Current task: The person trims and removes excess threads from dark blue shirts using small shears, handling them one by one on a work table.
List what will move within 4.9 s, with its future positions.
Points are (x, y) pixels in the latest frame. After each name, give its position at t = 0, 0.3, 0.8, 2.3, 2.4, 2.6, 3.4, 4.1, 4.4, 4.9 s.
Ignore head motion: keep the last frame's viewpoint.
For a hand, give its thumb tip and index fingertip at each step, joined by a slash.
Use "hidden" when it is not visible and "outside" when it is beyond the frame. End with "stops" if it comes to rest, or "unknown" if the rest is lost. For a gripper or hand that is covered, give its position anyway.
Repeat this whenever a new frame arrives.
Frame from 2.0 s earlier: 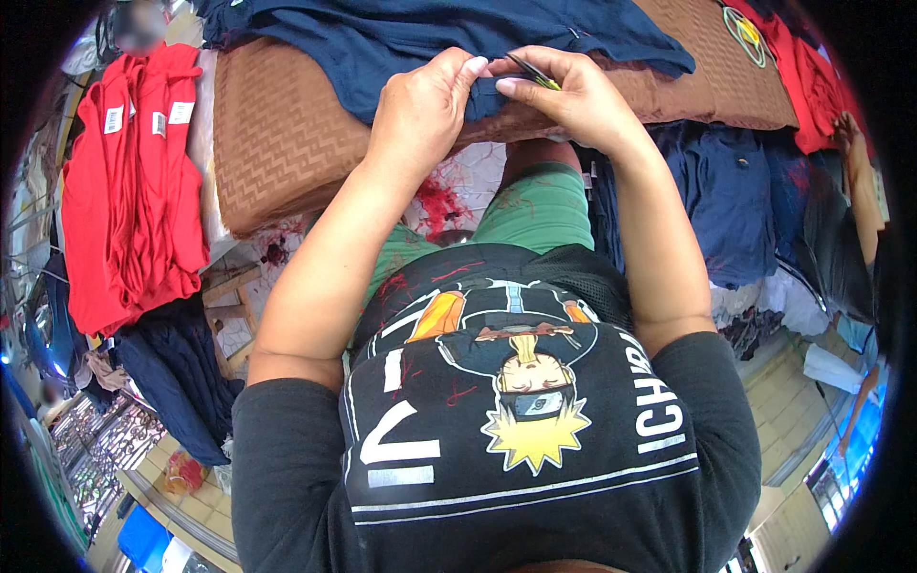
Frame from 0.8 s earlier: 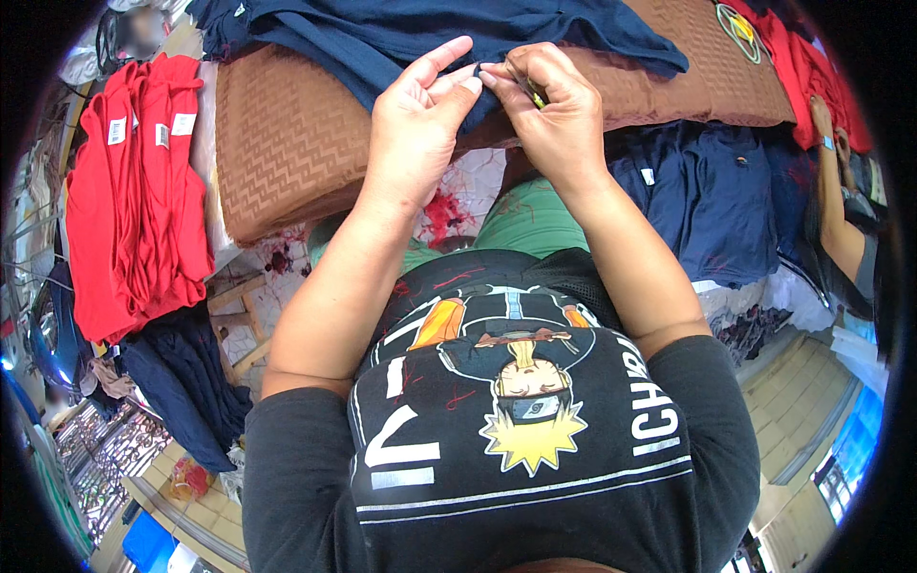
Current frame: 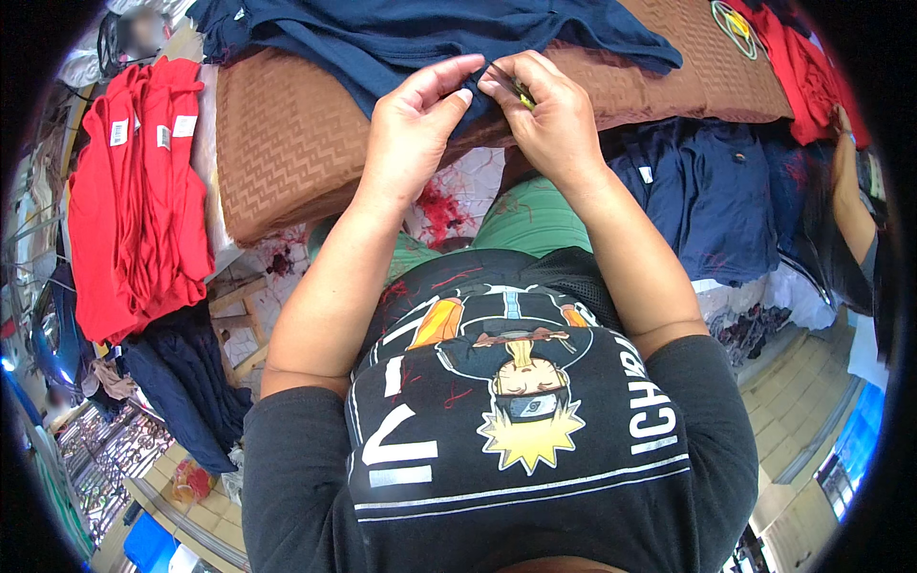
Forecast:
dark blue sleeveless shirt: (444, 29) (446, 30) (443, 37) (451, 44) (453, 44) (448, 41) (449, 40) (448, 40) (496, 47) (452, 41)
small yellow-handled thread snips: (516, 87) (519, 92) (517, 105) (579, 127) (573, 119) (565, 80) (536, 121) (538, 125) (567, 105) (590, 106)
left hand: (471, 92)/(475, 61) (472, 93)/(475, 77) (448, 92)/(451, 83) (511, 133)/(531, 112) (513, 132)/(527, 112) (504, 100)/(499, 95) (503, 92)/(502, 86) (504, 98)/(503, 88) (471, 119)/(442, 124) (486, 152)/(487, 120)
right hand: (483, 87)/(491, 72) (487, 91)/(495, 77) (503, 116)/(506, 93) (540, 136)/(550, 134) (536, 129)/(545, 128) (552, 89)/(544, 72) (530, 135)/(529, 111) (530, 137)/(530, 113) (561, 113)/(555, 89) (683, 48)/(674, 21)

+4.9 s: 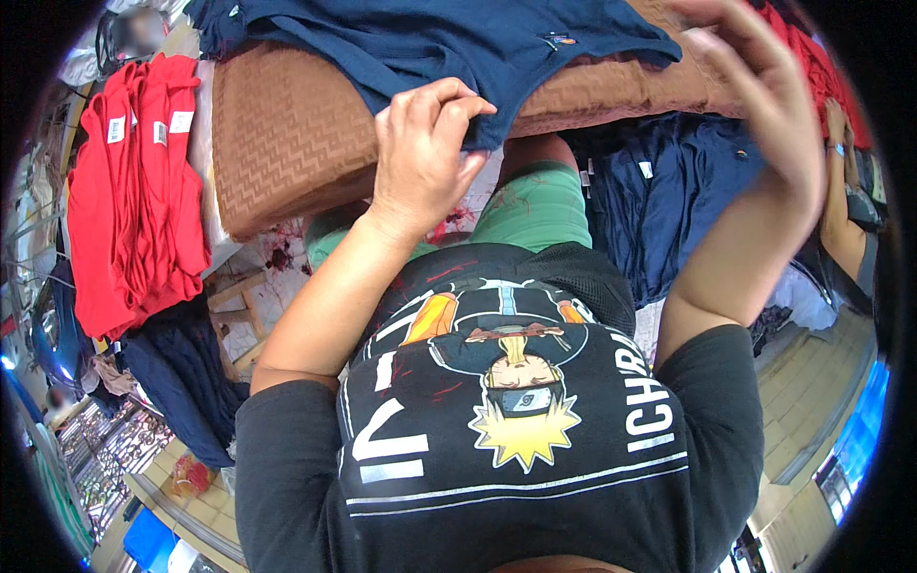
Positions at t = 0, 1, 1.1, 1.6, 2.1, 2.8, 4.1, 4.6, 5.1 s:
dark blue sleeveless shirt: (444, 34) (434, 27) (434, 27) (445, 30) (428, 48) (438, 52) (444, 62) (449, 56) (449, 56)
small yellow-handled thread snips: (585, 98) (623, 102) (637, 89) (668, 24) (643, 34) (510, 117) (520, 120) (520, 132) (517, 135)
left hand: (480, 145)/(480, 113) (484, 194)/(488, 176) (437, 124)/(435, 105) (434, 88)/(441, 91) (363, 190)/(364, 169) (433, 132)/(424, 120) (451, 131)/(445, 113) (450, 125)/(447, 114) (450, 111)/(444, 108)
right hand: (677, 37)/(668, 10) (613, 102)/(598, 74) (609, 87)/(605, 60) (645, 13)/(652, 8) (634, 25)/(635, 14) (484, 126)/(478, 112) (487, 125)/(487, 113) (489, 137)/(491, 123) (486, 148)/(493, 126)

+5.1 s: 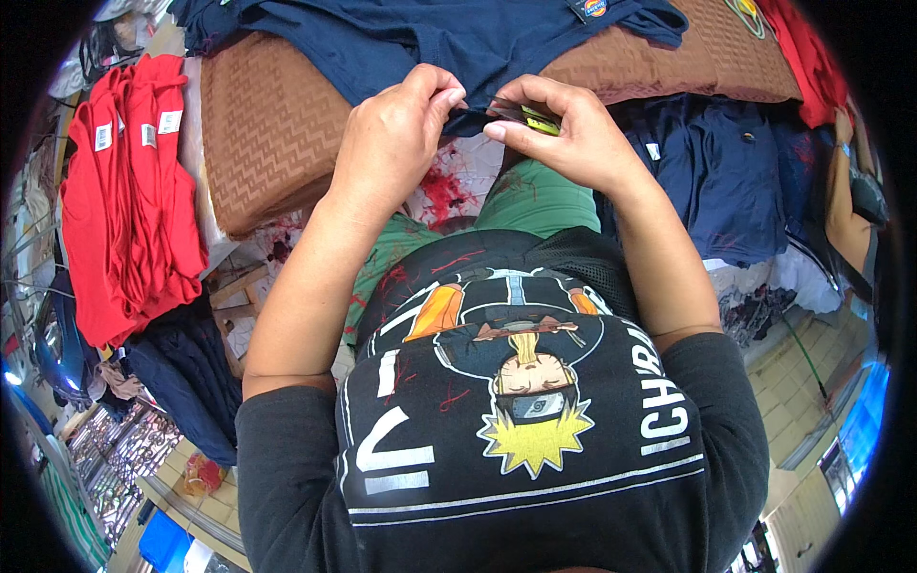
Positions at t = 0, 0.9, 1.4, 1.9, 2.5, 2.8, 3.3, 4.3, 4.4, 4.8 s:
small yellow-handled thread snips: (526, 117) (522, 110) (524, 112) (516, 109) (514, 128) (510, 134) (521, 105) (532, 89) (530, 81) (487, 104)
left hand: (453, 93)/(447, 89) (457, 106)/(451, 101) (405, 164)/(400, 150) (455, 127)/(451, 104) (443, 138)/(444, 124) (447, 142)/(445, 127) (451, 114)/(448, 100) (383, 149)/(368, 175) (344, 154)/(338, 195) (423, 118)/(423, 97)
right hand: (493, 131)/(500, 108) (494, 119)/(498, 107) (500, 126)/(502, 97) (504, 116)/(496, 96) (506, 135)/(494, 113) (501, 142)/(493, 119) (509, 122)/(502, 100) (519, 99)/(512, 77) (524, 90)/(512, 67) (477, 114)/(469, 97)

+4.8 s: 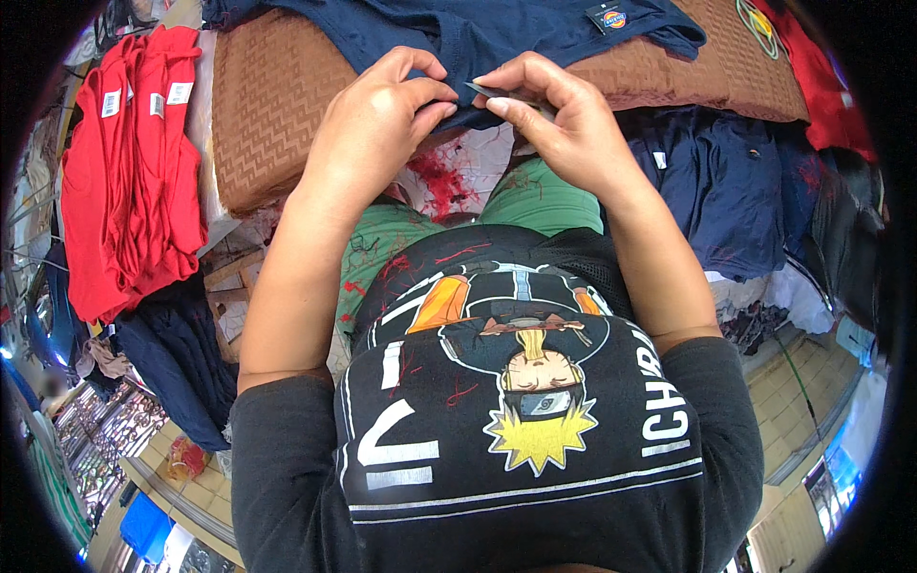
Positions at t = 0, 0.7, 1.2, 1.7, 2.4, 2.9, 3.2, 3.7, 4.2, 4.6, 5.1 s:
dark blue sleeveless shirt: (473, 29) (479, 31) (461, 40) (461, 40) (461, 40) (461, 40) (461, 40) (461, 40) (461, 40) (453, 23) outside
small yellow-handled thread snips: (506, 97) (503, 99) (538, 69) (548, 64) (560, 62) (555, 65) (559, 67) (566, 72) (565, 77) (597, 72) (571, 43)
left hand: (441, 106)/(442, 85) (443, 77)/(449, 72) (358, 109)/(346, 136) (423, 139)/(425, 116) (383, 138)/(365, 122) (416, 152)/(426, 156) (417, 207)/(412, 206) (355, 225)/(359, 203) (381, 158)/(382, 145) (423, 130)/(420, 91) (450, 31)/outside
right hand: (495, 106)/(488, 89) (491, 108)/(485, 89) (525, 88)/(522, 57) (536, 76)/(530, 43) (544, 72)/(540, 39) (538, 76)/(533, 42) (541, 81)/(537, 48) (546, 84)/(540, 53) (552, 91)/(544, 58) (521, 84)/(536, 38) (520, 44)/(540, 31)

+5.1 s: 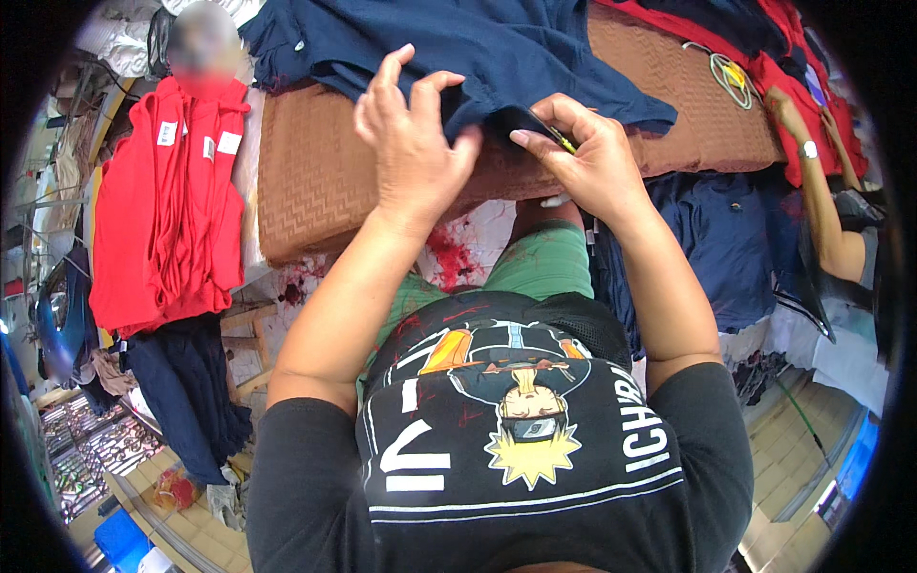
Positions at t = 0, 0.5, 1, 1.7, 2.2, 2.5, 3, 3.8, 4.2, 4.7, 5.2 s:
dark blue sleeveless shirt: (480, 50) (465, 41) (473, 40) outside (486, 78) (492, 78) (496, 96) (497, 95) (495, 107) (495, 107) (503, 104)
small yellow-handled thread snips: (556, 135) (633, 53) (732, 74) (489, 32) (573, 141) (561, 138) (578, 141) (488, 151) (529, 119) (554, 136) (528, 147)
small white tag: (299, 46) (299, 46) (299, 46) (299, 46) (299, 46) (299, 46) (299, 46) (458, 154) (464, 151) stops
left hand: (462, 126)/(448, 80) (442, 106)/(461, 90) (568, 210)/(584, 169) (441, 58)/(408, 47) (504, 220)/(490, 195) (480, 143)/(467, 128) (426, 199)/(414, 191) (447, 166)/(443, 155) (452, 182)/(441, 180) (452, 181)/(444, 177) (468, 157)/(468, 136)
right hand: (516, 138)/(532, 126) (599, 60)/(601, 71) (699, 69)/(686, 49) (490, 37)/(481, 16) (564, 137)/(552, 113) (542, 137)/(538, 114) (554, 145)/(553, 119) (484, 160)/(478, 137) (516, 124)/(511, 105) (536, 140)/(538, 114) (515, 156)/(516, 136)

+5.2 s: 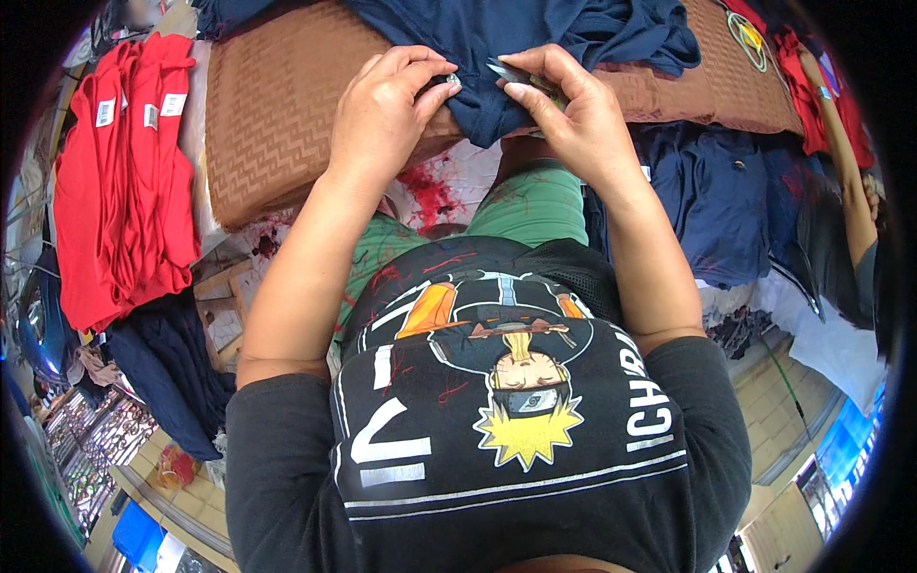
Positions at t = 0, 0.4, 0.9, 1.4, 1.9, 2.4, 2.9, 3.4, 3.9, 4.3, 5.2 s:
dark blue sleeveless shirt: (494, 29) (492, 32) (493, 38) (493, 38) (495, 34) (493, 35) (493, 35) (491, 37) (493, 33) (494, 55) (508, 33)
small yellow-handled thread snips: (524, 79) (529, 83) (555, 76) (550, 71) (521, 80) (551, 71) (540, 59) (538, 57) (503, 78) (560, 69) (541, 100)
small white tag: (451, 80) (444, 102) (417, 152) hidden hidden hidden hidden hidden hidden hidden hidden
left hand: (450, 88)/(450, 65) (433, 100)/(431, 96) (394, 161)/(396, 153) (462, 106)/(456, 68) (447, 76)/(437, 72) (448, 71)/(438, 66) (448, 72)/(438, 67) (445, 69)/(438, 65) (444, 65)/(439, 63) (426, 152)/(405, 158) (490, 82)/(512, 68)
right hand: (508, 89)/(510, 65) (511, 90)/(513, 66) (539, 82)/(533, 57) (537, 76)/(533, 55) (503, 84)/(501, 67) (572, 49)/(517, 59) (534, 63)/(520, 58) (516, 67)/(517, 49) (487, 85)/(494, 69) (539, 70)/(547, 56) (514, 111)/(508, 110)

